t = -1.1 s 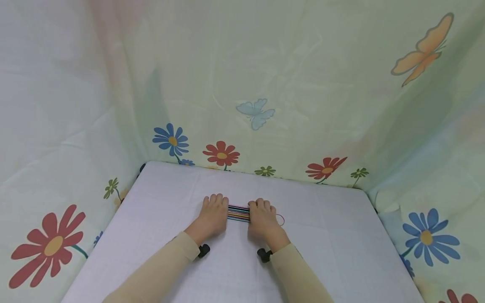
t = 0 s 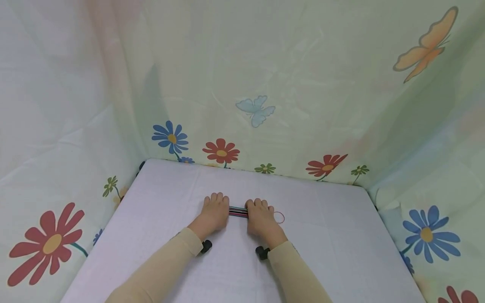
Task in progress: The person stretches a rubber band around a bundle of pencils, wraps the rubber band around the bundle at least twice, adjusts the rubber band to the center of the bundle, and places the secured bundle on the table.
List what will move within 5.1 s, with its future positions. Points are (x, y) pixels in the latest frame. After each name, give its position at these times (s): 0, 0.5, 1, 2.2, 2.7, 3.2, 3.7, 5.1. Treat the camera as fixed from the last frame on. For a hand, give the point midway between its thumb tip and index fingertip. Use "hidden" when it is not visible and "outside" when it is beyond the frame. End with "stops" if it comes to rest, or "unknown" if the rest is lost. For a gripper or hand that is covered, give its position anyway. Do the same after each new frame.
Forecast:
right hand: (258, 215) (260, 214) (260, 213) (263, 209) (271, 212) (280, 217) (285, 218) (287, 211)

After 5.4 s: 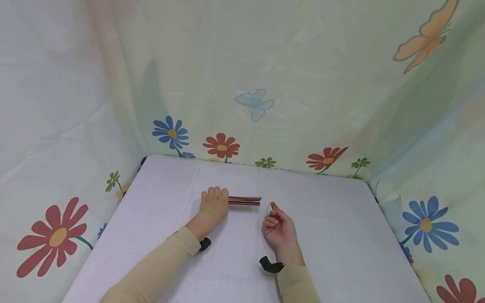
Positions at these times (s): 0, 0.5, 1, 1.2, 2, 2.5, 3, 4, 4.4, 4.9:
red rubber band: (270, 209) (263, 207) (267, 206) (266, 203) (261, 203) (257, 203) (254, 202) (262, 194) (265, 196) (264, 199)
right hand: (285, 205) (276, 204) (282, 198) (278, 197) (267, 207) (261, 211) (265, 202) (281, 198) (281, 194) (271, 197)

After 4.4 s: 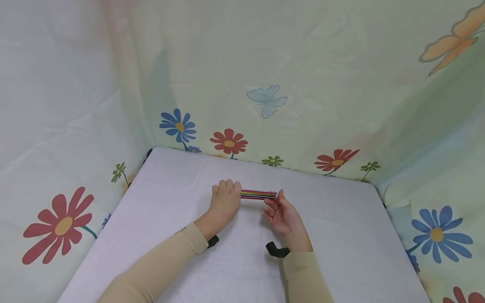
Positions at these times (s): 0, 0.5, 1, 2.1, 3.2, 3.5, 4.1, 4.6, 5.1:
right hand: (288, 194) (278, 197) (280, 201) (286, 199) (285, 195) (277, 197) (274, 198) (282, 198) (283, 197)

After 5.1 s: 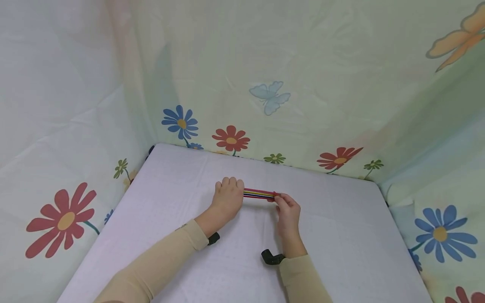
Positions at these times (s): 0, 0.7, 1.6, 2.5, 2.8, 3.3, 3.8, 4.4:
red rubber band: (274, 196) (270, 196) (267, 201) (264, 202) stops
right hand: (285, 195) (286, 197) (273, 202) (272, 201) (268, 202) (275, 202) (267, 201) (269, 202)

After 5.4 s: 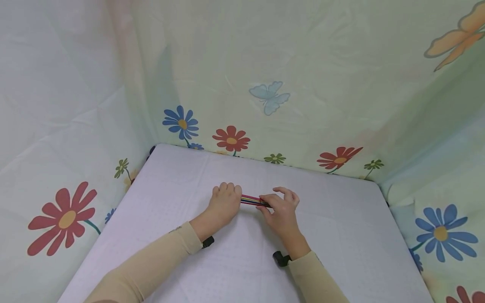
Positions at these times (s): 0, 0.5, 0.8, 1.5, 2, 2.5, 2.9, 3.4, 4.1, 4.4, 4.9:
red rubber band: (260, 201) (255, 202) (252, 203) (256, 201) (251, 203) (254, 202) (250, 202) (250, 204) (248, 201) stops
right hand: (269, 203) (263, 202) (260, 203) (265, 202) (259, 203) (265, 203) (260, 203) (258, 203) (266, 202) stops

